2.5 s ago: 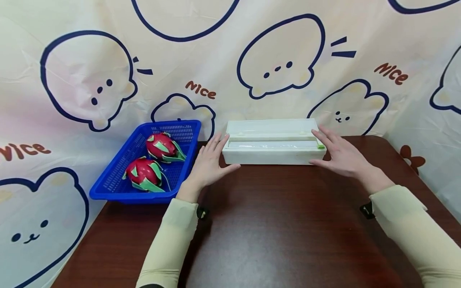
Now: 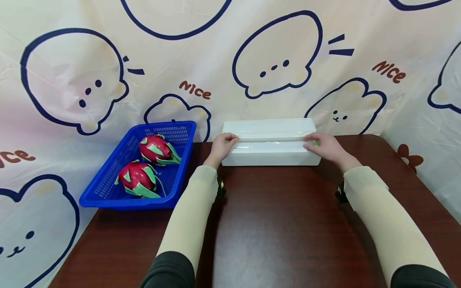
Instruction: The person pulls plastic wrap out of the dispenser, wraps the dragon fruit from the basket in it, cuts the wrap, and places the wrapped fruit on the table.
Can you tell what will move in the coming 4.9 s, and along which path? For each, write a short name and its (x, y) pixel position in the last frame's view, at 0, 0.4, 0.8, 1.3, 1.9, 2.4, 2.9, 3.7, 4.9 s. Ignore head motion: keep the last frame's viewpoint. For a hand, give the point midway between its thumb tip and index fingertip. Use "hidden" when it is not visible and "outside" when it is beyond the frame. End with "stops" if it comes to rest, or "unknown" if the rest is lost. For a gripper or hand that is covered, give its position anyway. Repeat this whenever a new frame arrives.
clear plastic wrap sheet: (272, 145) (271, 143) (271, 141) (271, 136) (272, 133) (273, 130) (274, 126) (274, 119) (274, 109)
left hand: (234, 140) (233, 139) (233, 137) (232, 130) (231, 123) (230, 115) (229, 108) (226, 94) (222, 73)
right hand: (299, 142) (301, 139) (301, 135) (302, 128) (306, 123) (309, 113) (313, 104) (318, 89) (321, 63)

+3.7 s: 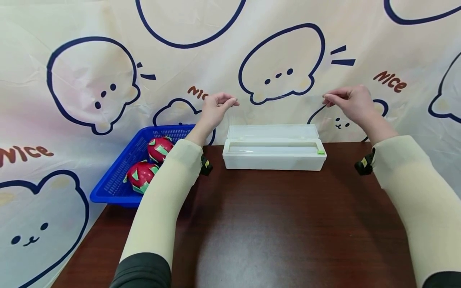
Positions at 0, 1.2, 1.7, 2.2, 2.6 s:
clear plastic wrap sheet: (277, 123) (277, 113) (278, 111) (280, 108) (280, 104)
left hand: (232, 99) (229, 79) (228, 74) (229, 66) (228, 58)
right hand: (320, 96) (322, 72) (324, 66) (329, 59) (332, 52)

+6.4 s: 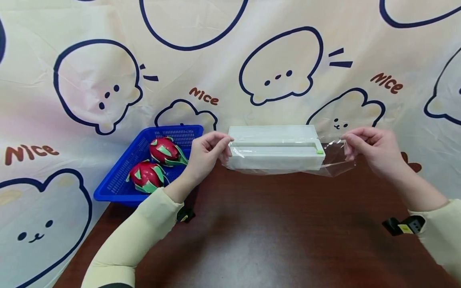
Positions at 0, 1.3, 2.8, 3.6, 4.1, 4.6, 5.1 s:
clear plastic wrap sheet: (284, 157) (279, 192) (279, 204) (280, 209) stops
left hand: (226, 141) (231, 214) (226, 249) (229, 231) (237, 208) (234, 211) (232, 212)
right hand: (338, 139) (329, 211) (330, 258) (326, 229) (306, 201) (308, 206) (311, 210)

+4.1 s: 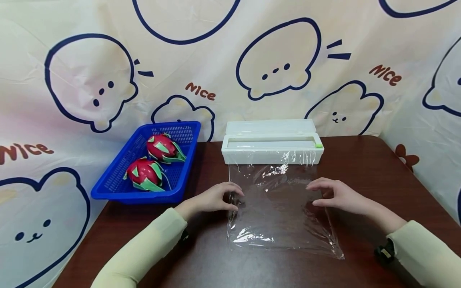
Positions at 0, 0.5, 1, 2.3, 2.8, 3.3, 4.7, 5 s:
left hand: (236, 204) (233, 207) (231, 208) (192, 168) (164, 158) (146, 164) stops
right hand: (305, 196) (307, 200) (310, 204) stops

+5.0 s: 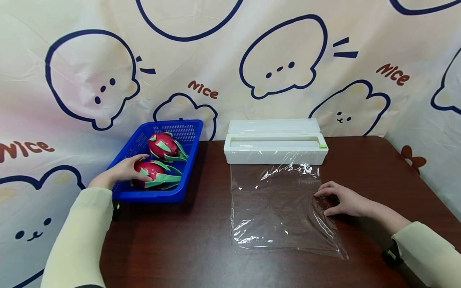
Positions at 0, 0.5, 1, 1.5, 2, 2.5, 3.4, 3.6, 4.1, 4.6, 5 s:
red dragon fruit with green leaves: (151, 174) (152, 174) (153, 173) (154, 172) (155, 173) (156, 172) (155, 146) (164, 145) (200, 146) (237, 153) (262, 163)
left hand: (146, 166) (146, 167) (146, 169) (147, 171) (148, 172) (149, 171) (146, 146) (157, 145) (192, 145) (229, 153) (252, 164)

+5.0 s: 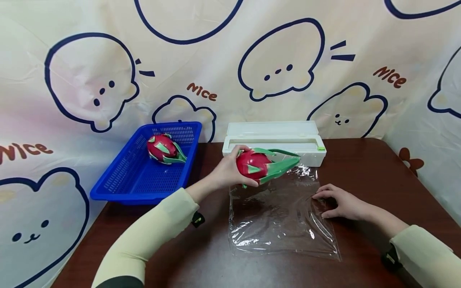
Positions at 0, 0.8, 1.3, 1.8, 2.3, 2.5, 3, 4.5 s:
red dragon fruit with green leaves: (259, 165) (277, 183) (278, 186) (278, 189) (276, 186) stops
left hand: (250, 166) (267, 185) (268, 186) (269, 188) (268, 183) (267, 182) (258, 174) (230, 246)
right hand: (312, 208) (312, 208) (312, 208) (315, 209) (316, 209) (316, 210) (319, 209) (323, 254)

